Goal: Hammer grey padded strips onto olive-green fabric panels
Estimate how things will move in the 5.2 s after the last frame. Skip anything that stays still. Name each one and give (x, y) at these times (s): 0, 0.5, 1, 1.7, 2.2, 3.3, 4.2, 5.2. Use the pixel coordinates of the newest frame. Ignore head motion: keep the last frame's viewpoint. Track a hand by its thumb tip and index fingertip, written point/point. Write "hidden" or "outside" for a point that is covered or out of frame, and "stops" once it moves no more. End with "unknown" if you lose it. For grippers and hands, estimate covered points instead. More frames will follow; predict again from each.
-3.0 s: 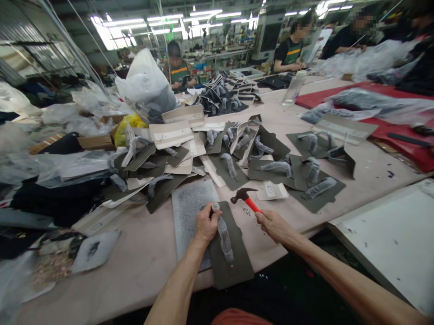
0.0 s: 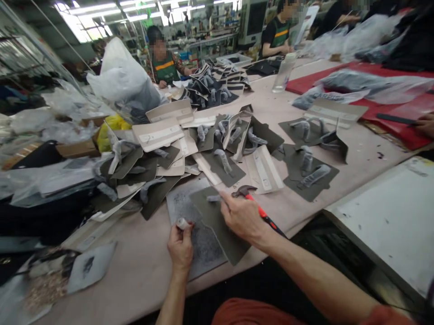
red and black claw hammer: (264, 217) (264, 217) (264, 217) (264, 217) (266, 224) (256, 211) (262, 220) (260, 215)
white-handled metal punch: (182, 224) (191, 207) (200, 202) (206, 203) (208, 205) (207, 204) (180, 201) (210, 202)
olive panel with grey strip: (220, 221) (220, 238) (219, 239) (224, 239) (222, 241) (222, 242) (228, 236) (230, 241)
left hand: (190, 225)/(187, 223) (196, 207)/(194, 205) (205, 203)/(203, 201) (210, 206)/(209, 201) (210, 208)/(212, 203) (210, 209)/(210, 198) (189, 200)/(184, 198) (215, 204)/(214, 202)
right hand: (223, 202)/(221, 193) (218, 224)/(215, 212) (209, 229)/(215, 225) (228, 221)/(228, 211) (253, 213)/(256, 218) (251, 211)/(252, 209) (223, 222)/(222, 212) (258, 214)/(259, 214)

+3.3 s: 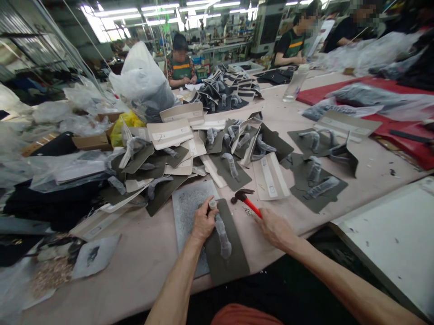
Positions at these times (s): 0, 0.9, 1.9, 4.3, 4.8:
red and black claw hammer: (261, 216) (268, 225) (265, 220) stops
white-handled metal punch: (213, 205) (188, 198) (216, 203) (187, 221) (192, 212)
olive panel with grey strip: (225, 244) (232, 239) (235, 242) hidden hidden
left hand: (216, 209)/(216, 199) (197, 199)/(191, 197) (220, 205)/(220, 203) (193, 221)/(196, 223) (201, 212)/(195, 212)
right hand: (256, 215)/(257, 213) (229, 224)/(228, 214) (262, 219)/(263, 219) unknown

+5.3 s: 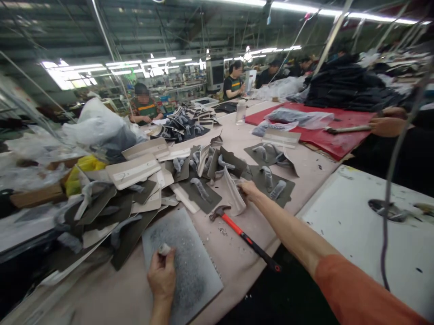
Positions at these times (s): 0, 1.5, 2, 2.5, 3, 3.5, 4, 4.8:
red and black claw hammer: (241, 234) (241, 234) (243, 238) (230, 233) (228, 244) (230, 237) stops
white-handled metal punch: (165, 250) (185, 236) (188, 235) (192, 238) (192, 240) (192, 237) (146, 230) (181, 238)
olive panel with grey strip: hidden (210, 278) (211, 278) (212, 278) (214, 280) (212, 276) (191, 272) (210, 278)
left hand: (174, 248)/(169, 249) (189, 236)/(189, 233) (194, 236)/(191, 233) (195, 241)/(196, 236) (195, 242)/(197, 237) (197, 241)/(196, 237) (159, 227)/(156, 228) (186, 236)/(186, 236)

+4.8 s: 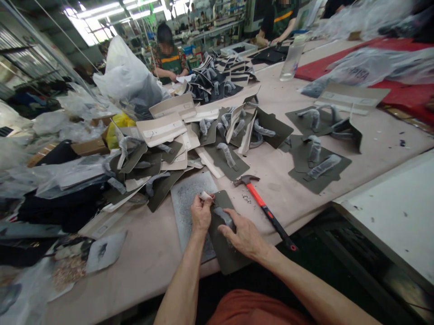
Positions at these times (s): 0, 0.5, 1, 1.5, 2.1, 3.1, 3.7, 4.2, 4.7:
red and black claw hammer: (263, 205) (263, 205) (266, 210) (254, 199) (260, 192) (261, 206) stops
white-handled metal punch: (205, 197) (209, 196) (213, 198) (213, 201) (214, 200) (212, 199) (186, 198) (174, 222) (166, 241)
olive panel with grey strip: (229, 233) (231, 231) (231, 233) (231, 236) (231, 235) (231, 235) (225, 234) (224, 239) (222, 242)
left hand: (211, 196)/(210, 196) (214, 197)/(213, 197) (216, 201)/(217, 197) (216, 202)/(217, 200) (216, 203)/(217, 197) (217, 200)/(216, 195) (184, 197)/(187, 192) (169, 223)/(173, 214) (163, 238)/(165, 234)
right hand: (222, 226)/(223, 211) (232, 222)/(230, 210) (257, 210)/(260, 212) (250, 200)/(258, 205) (254, 194)/(261, 201) (228, 225)/(216, 223) (228, 224)/(216, 224) (230, 227)/(216, 224) (228, 231)/(215, 227)

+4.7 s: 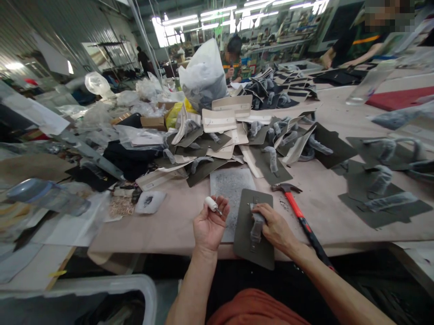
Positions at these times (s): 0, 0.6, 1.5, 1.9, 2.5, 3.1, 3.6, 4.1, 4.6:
white-handled metal punch: (212, 205) (204, 206) (173, 214) (179, 222) (194, 225) (188, 223) stops
olive panel with grey strip: (256, 228) (257, 225) (226, 189) hidden hidden hidden hidden hidden hidden
left hand: (208, 203)/(214, 198) (200, 203)/(204, 201) (173, 210)/(174, 213) (174, 221)/(177, 219) (201, 229)/(196, 215) (186, 229)/(184, 226) (179, 229)/(181, 227) (183, 228)/(180, 226) (182, 225)/(180, 223)
right hand: (264, 221)/(252, 213) (260, 207)/(257, 203) (222, 172)/(224, 173) (124, 294)/(108, 271) (191, 226)/(193, 228) (186, 212)/(194, 222) (188, 214)/(193, 222) (187, 218)/(192, 224) (189, 218)/(192, 225)

